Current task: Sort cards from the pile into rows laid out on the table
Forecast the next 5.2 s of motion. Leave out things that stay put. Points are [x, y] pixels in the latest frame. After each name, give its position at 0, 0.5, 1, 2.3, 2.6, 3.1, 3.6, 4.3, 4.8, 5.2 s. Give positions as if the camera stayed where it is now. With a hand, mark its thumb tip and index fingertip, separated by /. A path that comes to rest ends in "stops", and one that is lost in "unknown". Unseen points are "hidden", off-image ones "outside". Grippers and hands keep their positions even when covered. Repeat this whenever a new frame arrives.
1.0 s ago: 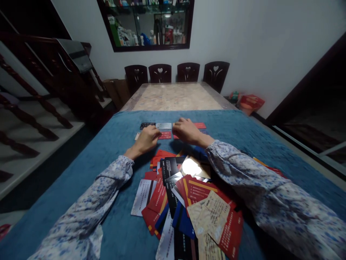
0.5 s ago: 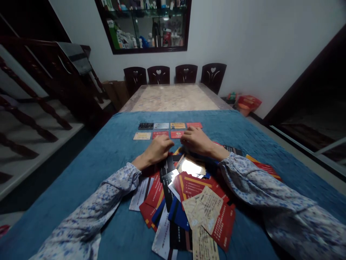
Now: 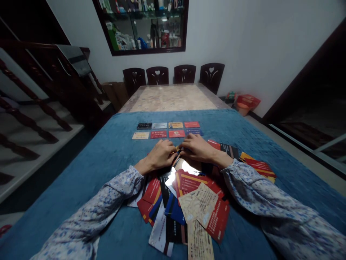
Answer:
small stack of cards, tan and dark red: [182, 162] [181, 162] [181, 158] [183, 152] [181, 151] [181, 148] [179, 145] [178, 143] [178, 142] [179, 140]
left hand: [177, 153]/[175, 156] [177, 154]/[175, 157] [178, 154]/[178, 154] [179, 157]/[180, 152] [179, 154]/[180, 152] unknown
right hand: [179, 154]/[180, 151] [179, 156]/[178, 153] [183, 149]/[183, 149] [187, 150]/[186, 144] [190, 152]/[184, 149] [189, 147]/[183, 147] [188, 144]/[185, 146] [187, 145]/[186, 146] [188, 141]/[186, 143] [186, 137]/[184, 137]

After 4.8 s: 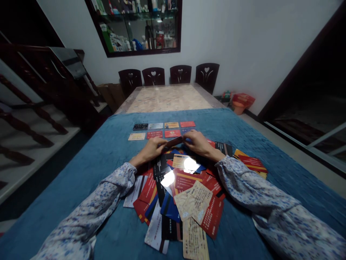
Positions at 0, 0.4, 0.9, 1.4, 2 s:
left hand: [165, 145]/[170, 147] [166, 146]/[171, 146] [168, 141]/[170, 138] [164, 140]/[167, 140] [160, 144]/[162, 143]
right hand: [184, 141]/[181, 142] [181, 137]/[179, 137] [177, 136]/[174, 136] [174, 139]/[172, 139] [179, 139]/[175, 139]

